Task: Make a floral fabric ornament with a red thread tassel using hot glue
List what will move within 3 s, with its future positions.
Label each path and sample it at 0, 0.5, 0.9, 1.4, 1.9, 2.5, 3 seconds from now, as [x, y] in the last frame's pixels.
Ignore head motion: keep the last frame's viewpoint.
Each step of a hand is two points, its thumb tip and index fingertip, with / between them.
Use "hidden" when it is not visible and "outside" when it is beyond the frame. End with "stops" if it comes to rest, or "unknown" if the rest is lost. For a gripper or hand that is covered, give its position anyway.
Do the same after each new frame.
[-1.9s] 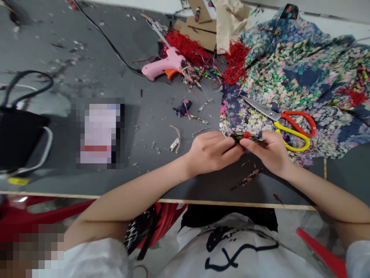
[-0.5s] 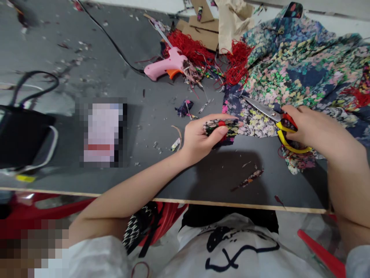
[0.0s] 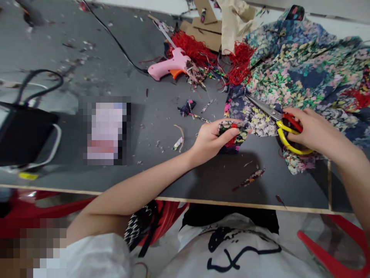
small floral fabric ornament: [231, 134] [236, 137] [235, 137] [236, 138] [236, 140] stops
scissors with red and yellow handles: [282, 122] [295, 131] [310, 142] [311, 146] [318, 147] [317, 148] [312, 148]
left hand: [241, 129]/[242, 125] [241, 134]/[245, 130] [241, 134]/[244, 132] [242, 137]/[243, 134] [244, 140]/[244, 138] [245, 141]/[243, 141] [245, 144]/[242, 144]

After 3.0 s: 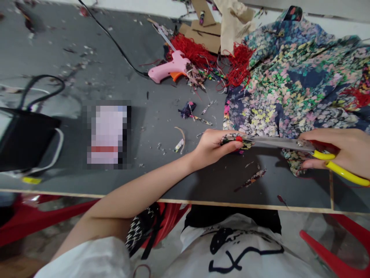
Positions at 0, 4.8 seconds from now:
small floral fabric ornament: [237, 142] [242, 152]
left hand: [245, 144]/[243, 145] [247, 162]/[247, 157]

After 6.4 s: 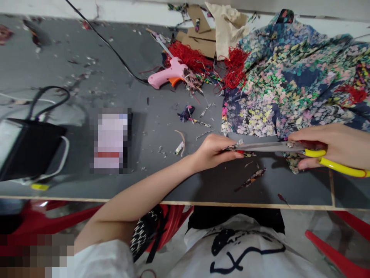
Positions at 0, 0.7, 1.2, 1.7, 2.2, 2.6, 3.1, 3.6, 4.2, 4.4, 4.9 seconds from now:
small floral fabric ornament: [239, 151] [239, 148] [238, 148] [239, 147] [235, 140] [234, 143] [249, 142] [247, 154] [247, 155] [248, 154] [250, 149]
scissors with red and yellow handles: [303, 148] [300, 147] [293, 145] [294, 145] [296, 120] stops
left hand: [244, 158]/[240, 158] [242, 156]/[240, 155] [244, 154]/[242, 153] [244, 152]/[244, 150] [244, 140]/[240, 143] [236, 143]/[248, 130] [243, 146]/[250, 127] [239, 142]/[241, 139] [240, 145]/[245, 141] [238, 144]/[243, 142] [194, 91]/[193, 75]
right hand: [293, 164]/[291, 144] [289, 159]/[285, 144] [284, 159]/[283, 142] [285, 156]/[287, 143] [298, 125]/[298, 117] [262, 149]/[257, 137] [246, 144]/[240, 140] [245, 150]/[241, 151] [246, 149]/[244, 152] [247, 148]/[245, 151] [248, 139]/[253, 144]

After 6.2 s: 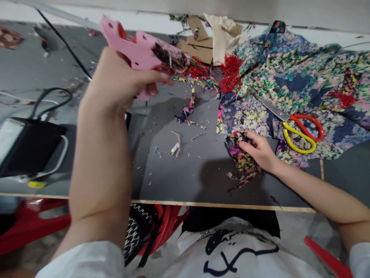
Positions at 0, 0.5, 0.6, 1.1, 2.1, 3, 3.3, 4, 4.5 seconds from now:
pink hot glue gun: [145, 53] [179, 113] [173, 109] [181, 120] [185, 123] [186, 121] [185, 121] stops
left hand: [170, 78]/[161, 75] [195, 128]/[187, 120] [196, 127]/[188, 120] [199, 128]/[189, 127] [201, 128]/[189, 130] [198, 129]/[189, 127] [197, 128]/[189, 127] [196, 127]/[188, 127] [193, 127]/[186, 128]

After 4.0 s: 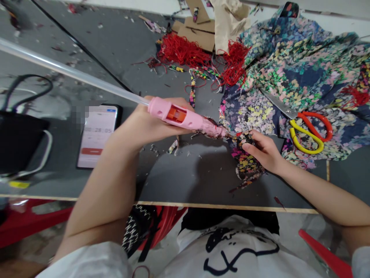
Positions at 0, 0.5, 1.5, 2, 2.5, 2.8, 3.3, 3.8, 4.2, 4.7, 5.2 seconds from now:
small floral fabric ornament: [246, 154] [246, 155] [246, 154] [247, 154] [246, 149] [248, 143] [250, 144] [252, 145] [243, 151] stops
pink hot glue gun: [183, 117] [182, 116] [181, 116] [181, 117] [167, 99] [184, 84] [190, 104] [182, 108] stops
left hand: [197, 125]/[188, 124] [194, 125]/[186, 125] [194, 125]/[183, 125] [192, 125]/[183, 125] [195, 112]/[177, 99] [187, 94]/[180, 80] [178, 109]/[187, 95] [237, 145]/[241, 128] [243, 153]/[242, 151] [241, 147]/[240, 150] [243, 145]/[239, 147]
right hand: [242, 144]/[251, 149] [242, 143]/[252, 149] [242, 143]/[251, 149] [242, 144]/[252, 148] [246, 141]/[248, 145] [249, 142]/[246, 136] [250, 145]/[245, 139] [251, 146]/[245, 142] [241, 156]/[235, 151] stops

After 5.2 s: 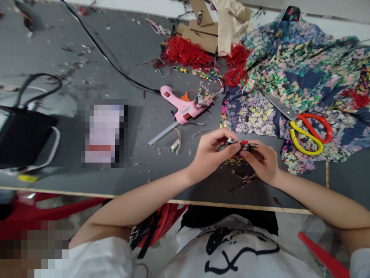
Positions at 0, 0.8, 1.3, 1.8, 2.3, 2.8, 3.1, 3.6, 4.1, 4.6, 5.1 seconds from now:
left hand: [243, 144]/[239, 147] [242, 140]/[238, 143] [241, 140]/[235, 142] [241, 141]/[233, 143] [245, 149]/[240, 144] [245, 159]/[245, 155] [246, 160]/[242, 157] [246, 159]/[242, 153] [242, 158]/[240, 153] [243, 153]/[241, 150] [224, 136]/[221, 126]
right hand: [240, 152]/[235, 149] [240, 149]/[236, 149] [238, 151]/[236, 150] [236, 151]/[234, 151] [239, 150]/[238, 147] [254, 156]/[250, 147] [257, 160]/[238, 153] [250, 153]/[247, 154] [248, 156]/[246, 157] [248, 153]/[247, 153] [251, 137]/[250, 136]

